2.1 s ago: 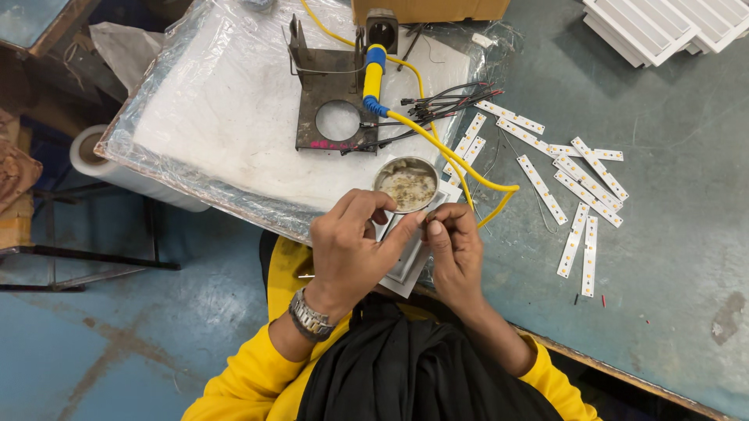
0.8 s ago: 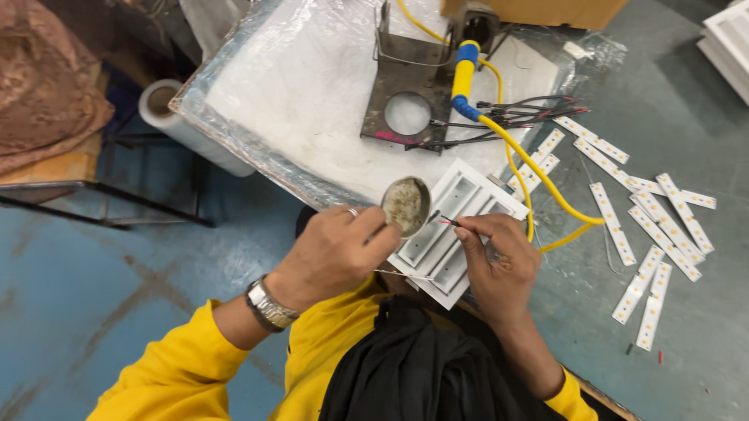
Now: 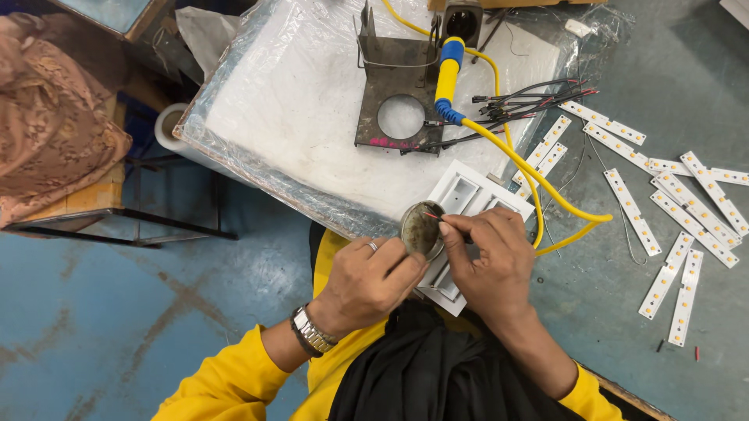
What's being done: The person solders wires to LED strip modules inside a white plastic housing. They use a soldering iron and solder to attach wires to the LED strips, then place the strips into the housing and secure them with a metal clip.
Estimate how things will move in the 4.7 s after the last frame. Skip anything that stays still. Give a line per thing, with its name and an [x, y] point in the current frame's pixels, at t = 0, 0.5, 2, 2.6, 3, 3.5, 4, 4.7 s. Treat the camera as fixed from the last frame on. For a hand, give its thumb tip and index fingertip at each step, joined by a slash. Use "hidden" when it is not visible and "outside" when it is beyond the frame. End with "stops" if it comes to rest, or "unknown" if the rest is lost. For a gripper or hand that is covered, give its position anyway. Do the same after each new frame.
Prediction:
round metal flux tin: [423, 228] [428, 228] [427, 229] [426, 229] [385, 149] [403, 117] stops
black sleeved wire with red lead: [444, 219] [439, 221] [440, 221] [444, 222] [467, 221] [488, 240] [477, 240] [461, 240]
left hand: [422, 265]/[417, 260] [426, 265]/[424, 260] [428, 267]/[425, 261] [427, 268]/[421, 260] [389, 180]/[373, 173] [401, 179]/[399, 151] [506, 260]/[513, 240] [458, 250]/[460, 242]
right hand: [443, 224]/[449, 219] [438, 228]/[444, 220] [439, 229]/[449, 222] [445, 230]/[455, 223] [466, 226]/[475, 220] [500, 243]/[509, 238] [507, 250]/[510, 243] [507, 254]/[489, 227]

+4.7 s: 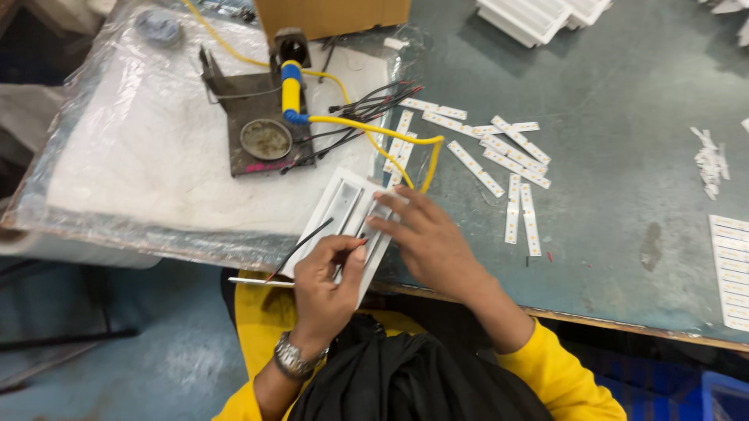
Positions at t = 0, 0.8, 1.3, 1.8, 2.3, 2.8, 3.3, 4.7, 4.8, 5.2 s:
white LED strip: [530, 219] [530, 219] [528, 225] [541, 229] [577, 289] [382, 255] [376, 255] [374, 276] [374, 280] [376, 257]
white plastic housing: [339, 235] [339, 235] [339, 235] [339, 235] [331, 244] stops
black sleeved wire with red lead: [358, 241] [341, 289] [342, 306] [338, 289] [345, 275] [341, 270] [348, 255] [337, 265] [337, 267] [347, 271]
left hand: [358, 251]/[358, 243] [339, 294]/[338, 289] [336, 313]/[338, 309] [332, 293]/[333, 283] [346, 300]/[343, 294] [351, 300]/[347, 296] [363, 291]/[366, 272] [352, 307]/[350, 293] [355, 309]/[351, 296] [377, 299]/[369, 295]
right hand: [402, 241]/[378, 221] [525, 215]/[529, 209] [526, 254]/[546, 223] [558, 258]/[569, 228] [608, 315]/[620, 281] [418, 275]/[409, 251] [418, 268]/[405, 250] [394, 250]/[392, 227] [390, 244]/[386, 224] [395, 222]/[393, 212]

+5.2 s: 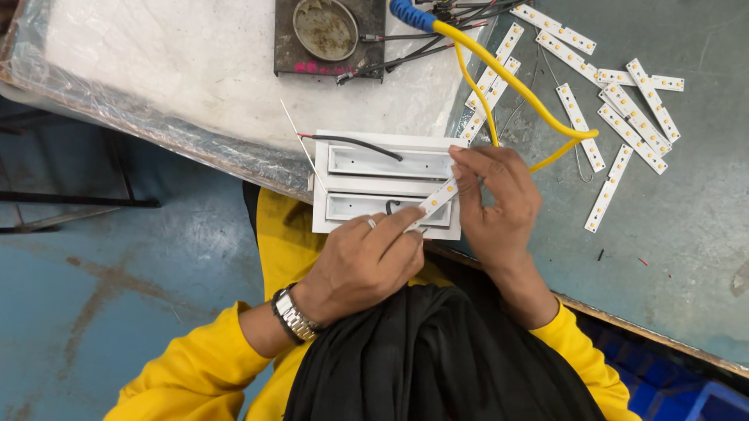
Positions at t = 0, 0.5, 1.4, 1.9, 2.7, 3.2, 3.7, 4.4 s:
yellow and blue soldering iron: [403, 7] [403, 7] [403, 7] [545, 133] [669, 242] [646, 250] [644, 242] [693, 228]
white LED strip: [432, 203] [428, 206] [441, 194] [447, 191] [431, 202] [426, 206] [427, 205] [434, 198]
black sleeved wire with red lead: [390, 207] [384, 208] [392, 198] [397, 196] [375, 207] [369, 211] [371, 210] [379, 204]
left hand: [417, 245]/[409, 240] [410, 237]/[403, 234] [417, 230]/[406, 226] [422, 230]/[410, 225] [402, 229]/[394, 233] [398, 235]/[389, 235] [401, 235]/[389, 235] [405, 230]/[397, 228]
right hand: [457, 162]/[459, 151] [451, 171]/[451, 159] [423, 48]/outside unknown

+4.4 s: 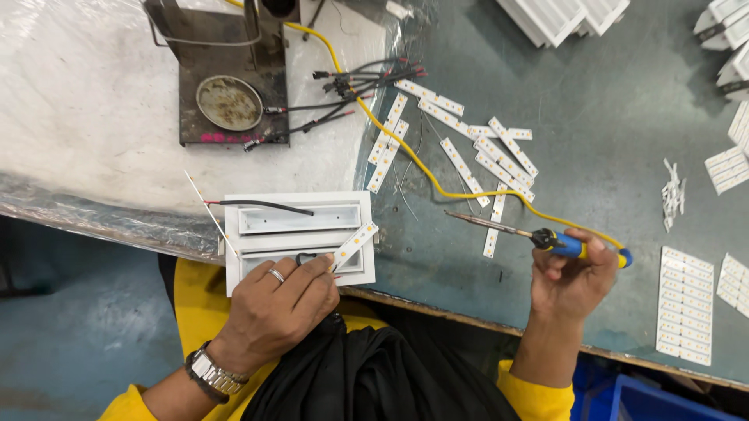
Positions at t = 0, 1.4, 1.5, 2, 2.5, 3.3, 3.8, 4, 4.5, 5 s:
yellow and blue soldering iron: [562, 243] [514, 280] [506, 284] [473, 299] [460, 305] [463, 306] [450, 311] [449, 314] [465, 311] [449, 316]
right hand: [601, 245]/[573, 242] [560, 282]/[548, 276] [548, 289]/[540, 280] [512, 308]/[500, 282] [496, 319]/[488, 291] [496, 325]/[488, 299] [479, 335]/[471, 308] [476, 345]/[465, 315] [494, 339]/[486, 312] [476, 342]/[468, 315]

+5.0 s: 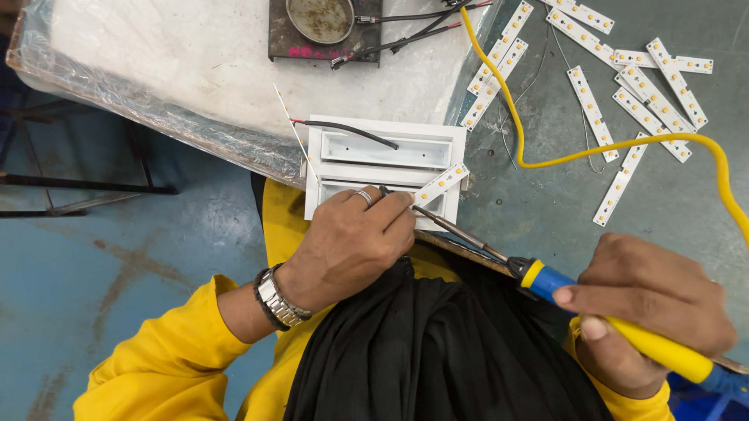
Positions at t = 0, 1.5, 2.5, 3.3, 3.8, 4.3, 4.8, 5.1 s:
yellow and blue soldering iron: [554, 285] [556, 286] [563, 278] [567, 277] [559, 282] [576, 279] [565, 275] [566, 273]
right hand: [576, 319]/[570, 287] [579, 318]/[573, 285] [596, 312]/[588, 280] [602, 311]/[596, 277] [586, 315]/[580, 282] [610, 315]/[604, 281] [596, 307]/[589, 272] [597, 304]/[589, 268]

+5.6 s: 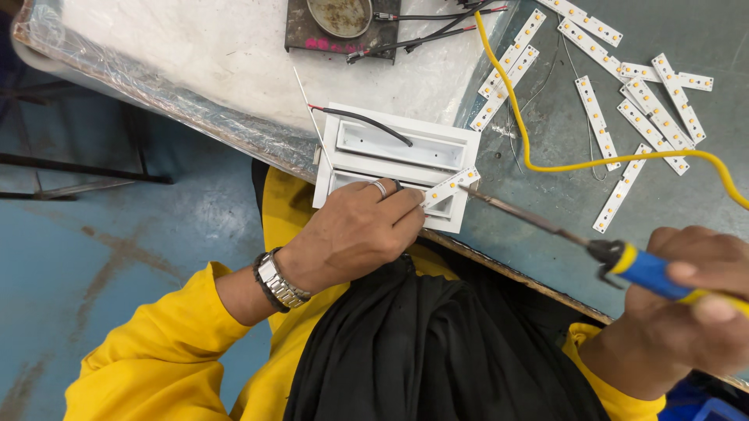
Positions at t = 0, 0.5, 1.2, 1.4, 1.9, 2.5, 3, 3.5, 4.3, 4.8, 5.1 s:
yellow and blue soldering iron: [650, 271] [703, 223] [704, 214] [732, 251] [622, 265] [592, 271] [578, 280] [581, 280] [590, 289] [581, 286] [573, 285]
right hand: [713, 306]/[683, 275] outside/[717, 209] outside/[719, 204] outside/[735, 244] [658, 269]/[658, 251] [617, 287]/[621, 263] [603, 304]/[605, 275] [604, 303]/[606, 275] [614, 310]/[614, 281] [604, 305]/[607, 278] [590, 305]/[592, 277]

